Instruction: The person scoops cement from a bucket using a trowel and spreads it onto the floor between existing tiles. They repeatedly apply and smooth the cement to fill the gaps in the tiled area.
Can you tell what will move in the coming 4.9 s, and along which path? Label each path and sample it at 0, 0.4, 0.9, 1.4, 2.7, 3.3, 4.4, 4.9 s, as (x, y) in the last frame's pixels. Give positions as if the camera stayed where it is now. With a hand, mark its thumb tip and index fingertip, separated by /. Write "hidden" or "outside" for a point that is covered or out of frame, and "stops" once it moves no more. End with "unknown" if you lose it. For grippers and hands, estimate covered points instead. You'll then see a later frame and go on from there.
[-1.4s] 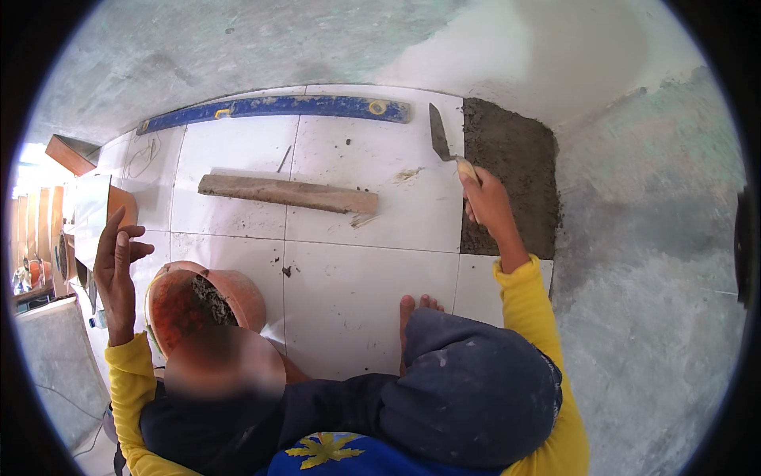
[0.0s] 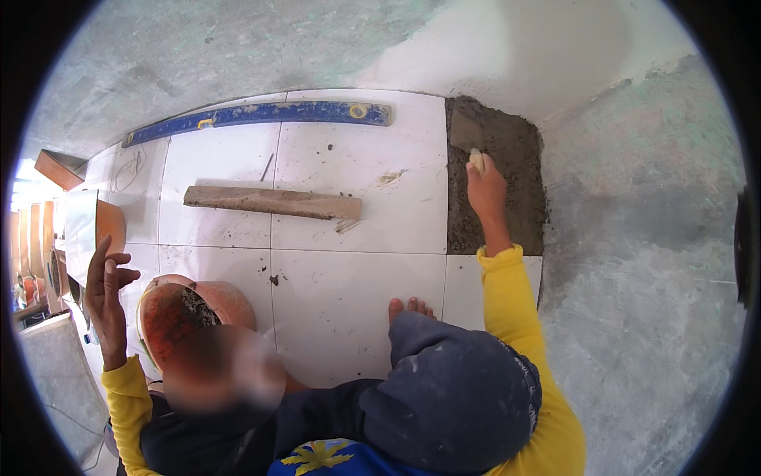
steel trowel with wooden handle: (471, 143) (484, 167) (495, 142) (324, 247) (521, 163) (467, 132) (475, 231) (501, 159)
left hand: (106, 263)/(107, 238) (107, 260)/(109, 236) (107, 262)/(107, 237) (68, 282)/(68, 254) (87, 254)/(86, 226) (94, 255)/(95, 228) stops
right hand: (469, 165)/(482, 157) (486, 189)/(498, 181) (492, 165)/(506, 156) (374, 283)/(363, 251) (527, 179)/(525, 175) (472, 157)/(483, 143) (480, 269)/(492, 243) (509, 177)/(504, 170)

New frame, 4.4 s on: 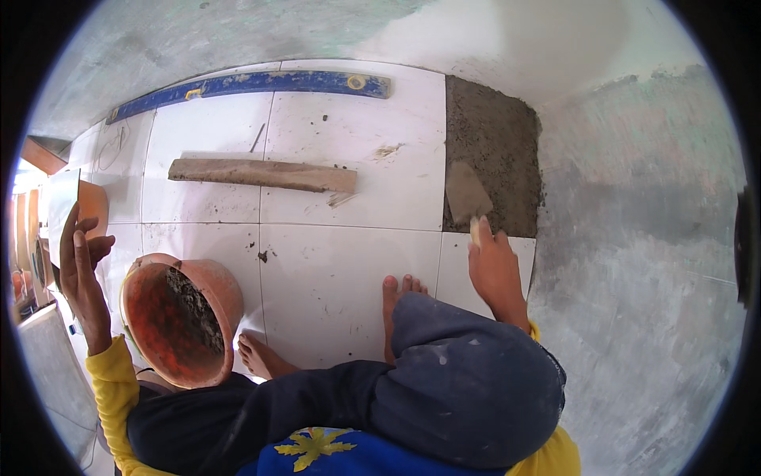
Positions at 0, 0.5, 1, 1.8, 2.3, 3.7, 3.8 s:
steel trowel with wooden handle: (472, 208) (500, 139) (496, 159) (510, 130) (479, 103) (499, 108) (499, 109)
left hand: (76, 235)/(79, 206) (71, 236)/(74, 206) (74, 235)/(78, 206) (76, 243)/(79, 216) (79, 244)/(81, 218) (83, 249)/(84, 224) (83, 250)/(84, 224)
right hand: (476, 247)/(488, 221) (507, 157)/(501, 150) (508, 175)/(502, 168) (506, 159)/(516, 143) (479, 134)/(490, 120) (502, 136)/(506, 125) (502, 138)/(506, 127)

